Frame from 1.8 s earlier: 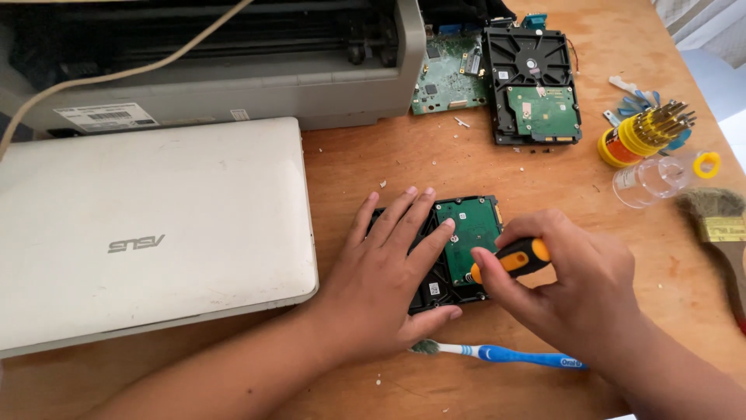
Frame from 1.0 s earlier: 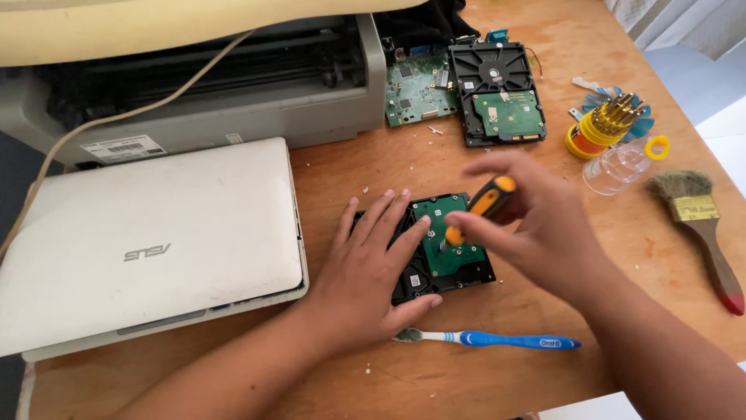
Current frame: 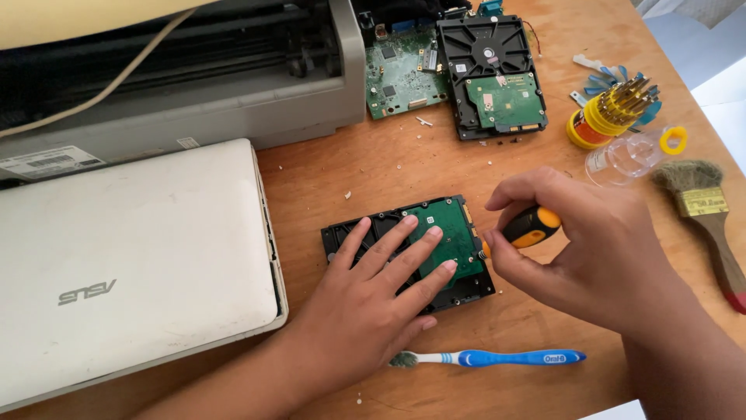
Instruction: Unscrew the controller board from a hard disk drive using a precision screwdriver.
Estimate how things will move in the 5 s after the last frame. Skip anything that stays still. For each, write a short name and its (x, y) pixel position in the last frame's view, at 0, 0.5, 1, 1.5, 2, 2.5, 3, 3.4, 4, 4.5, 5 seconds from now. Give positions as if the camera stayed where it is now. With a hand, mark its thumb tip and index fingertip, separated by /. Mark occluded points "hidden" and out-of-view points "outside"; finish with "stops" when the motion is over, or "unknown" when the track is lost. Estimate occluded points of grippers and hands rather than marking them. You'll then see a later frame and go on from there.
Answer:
orange and black precision screwdriver: (526, 230) (519, 245) (513, 236) (534, 237) (525, 234) (503, 267) (482, 283) (476, 281) (484, 242) (482, 232) (510, 196)
black hard drive with green controller board: (411, 259) (410, 261) (409, 263) (410, 261) (410, 268) (409, 270) (407, 269) (407, 270) stops
left hand: (434, 319)/(449, 269) (433, 322)/(448, 270) (432, 322)/(447, 270) (431, 323)/(446, 269) (433, 329)/(448, 276) (432, 332)/(427, 246) (434, 329)/(426, 242) (434, 330)/(418, 237) stops
right hand: (497, 233)/(496, 209) (477, 253)/(498, 242) (467, 248)/(492, 234) (498, 261)/(508, 243) (479, 247)/(510, 240) (459, 288)/(469, 246) (445, 301)/(451, 267) (427, 282)/(461, 279) (441, 248)/(467, 231) (437, 232)/(464, 225) (463, 190)/(491, 187)

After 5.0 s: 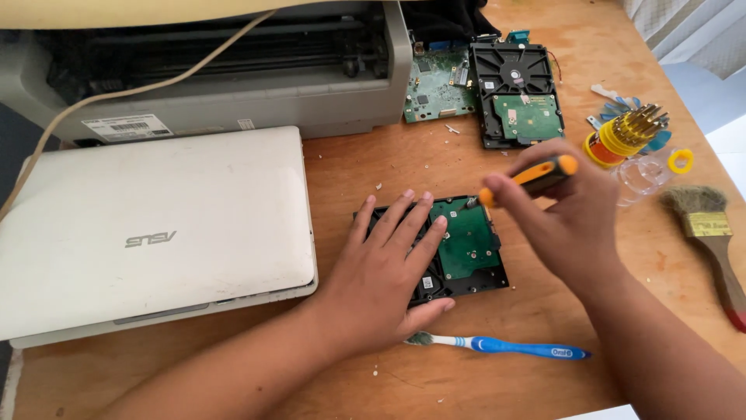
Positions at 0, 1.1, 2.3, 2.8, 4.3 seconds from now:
orange and black precision screwdriver: (528, 182) (532, 173) (527, 156) (500, 192) (520, 209)
right hand: (487, 176)/(511, 174) (498, 163)/(518, 165) (481, 163)/(504, 171) (460, 197)/(475, 183) (479, 202)/(497, 206)

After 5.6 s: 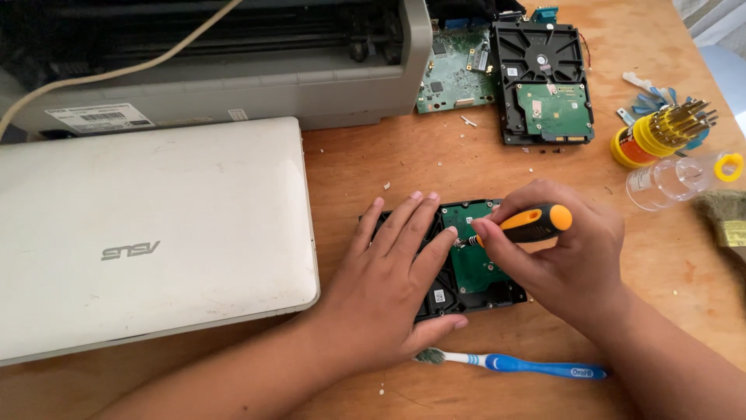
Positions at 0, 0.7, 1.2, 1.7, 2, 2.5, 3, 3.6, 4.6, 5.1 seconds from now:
orange and black precision screwdriver: (526, 225) (527, 223) (525, 221) (527, 217) (508, 216) (507, 211) (552, 227) (560, 234) (545, 226) (546, 227)
left hand: (467, 323)/(453, 232) (466, 323)/(453, 230) (465, 325)/(452, 232) (465, 324)/(454, 228) (464, 322)/(453, 228) (464, 325)/(456, 225) (468, 325)/(464, 224) (459, 325)/(476, 265) stops
right hand: (476, 220)/(501, 218) (471, 231)/(500, 219) (476, 233)/(490, 224) (474, 234)/(488, 222) (463, 221)/(491, 221) (462, 216)/(490, 219) (494, 241)/(510, 231) (508, 251)/(518, 249) (498, 246)/(510, 244) (498, 248)/(510, 244)

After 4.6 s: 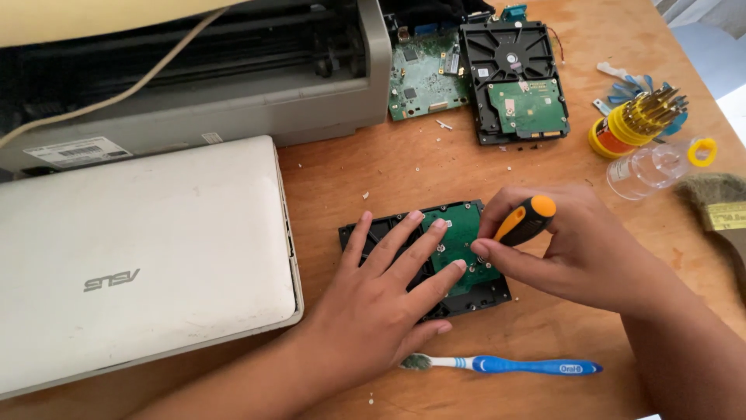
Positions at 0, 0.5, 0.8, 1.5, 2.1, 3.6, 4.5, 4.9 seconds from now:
orange and black precision screwdriver: (521, 224) (522, 225) (518, 227) (519, 245) (578, 254) (579, 204) (534, 252) (534, 252)
black hard drive with green controller board: (428, 262) (427, 259) (427, 259) (430, 265) (425, 268) (428, 266) (412, 260) (414, 263)
left hand: (446, 327)/(459, 265) (446, 325)/(458, 265) (446, 324)/(459, 263) (450, 328)/(467, 269) (445, 331)/(469, 278) (442, 332)/(413, 210) (431, 320)/(385, 208) (425, 323)/(378, 203)
right hand: (476, 246)/(488, 244) (477, 249)/(488, 244) (474, 249)/(488, 246) (471, 263)/(491, 267) (517, 249)/(531, 256) (541, 206)/(596, 235) outside/(535, 374) (523, 399)/(521, 382)

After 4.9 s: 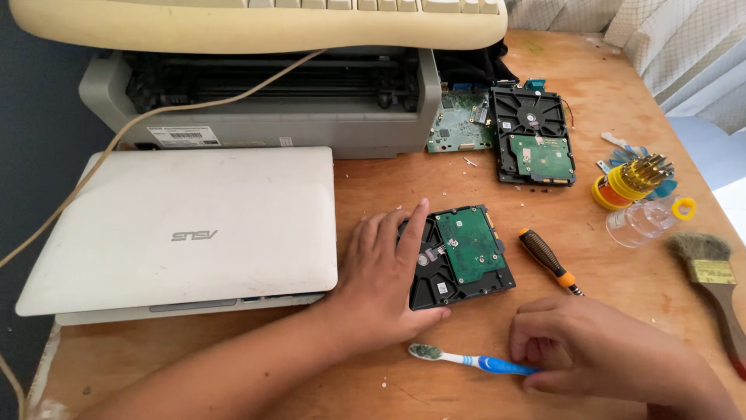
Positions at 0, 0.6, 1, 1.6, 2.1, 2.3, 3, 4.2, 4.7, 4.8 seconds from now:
orange and black precision screwdriver: (548, 260) (548, 260) (548, 260) (583, 242) (530, 263) (530, 262) (528, 263) (519, 270) (518, 268) (520, 262)
left hand: (447, 314)/(424, 203) (451, 314)/(445, 211) (453, 308)/(433, 200) (454, 321)/(448, 215) (450, 312)/(473, 260) stops
right hand: (528, 388)/(528, 372) (525, 390)/(529, 368) (543, 275)/(549, 252) (564, 256)/(567, 229) (507, 279)/(517, 250) (506, 277)/(517, 250) (498, 286)/(543, 235) (517, 291)/(535, 248) (525, 280)/(534, 251) (529, 277)/(538, 247)

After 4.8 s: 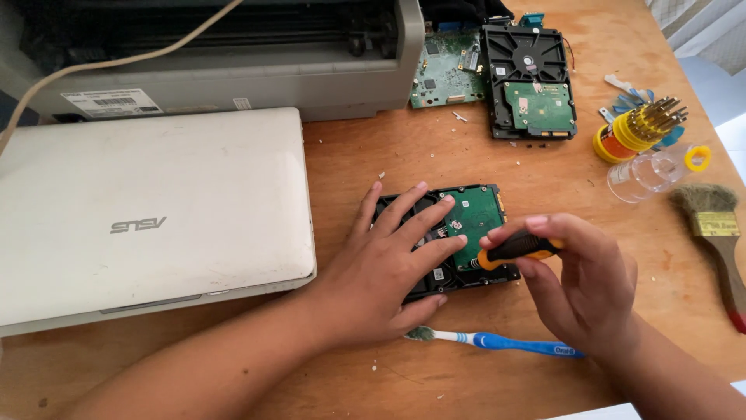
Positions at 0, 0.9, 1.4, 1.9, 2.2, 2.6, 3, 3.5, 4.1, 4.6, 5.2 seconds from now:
orange and black precision screwdriver: (516, 246) (521, 242) (574, 220) (559, 207) (553, 208) (552, 210) (551, 214) (537, 225) (548, 216) (552, 203) (568, 207)
left hand: (441, 301)/(462, 241) (441, 300)/(461, 241) (442, 306)/(473, 251) (446, 303)/(474, 260) stops
right hand: (526, 262)/(537, 227) (525, 252)/(544, 218) (543, 236)/(621, 176) (529, 222)/(588, 157) (524, 224)/(578, 157) (521, 228)/(578, 163) (521, 238)/(595, 165) (508, 246)/(552, 194) (504, 238)/(565, 185) (519, 228)/(583, 147) (536, 218)/(599, 155)

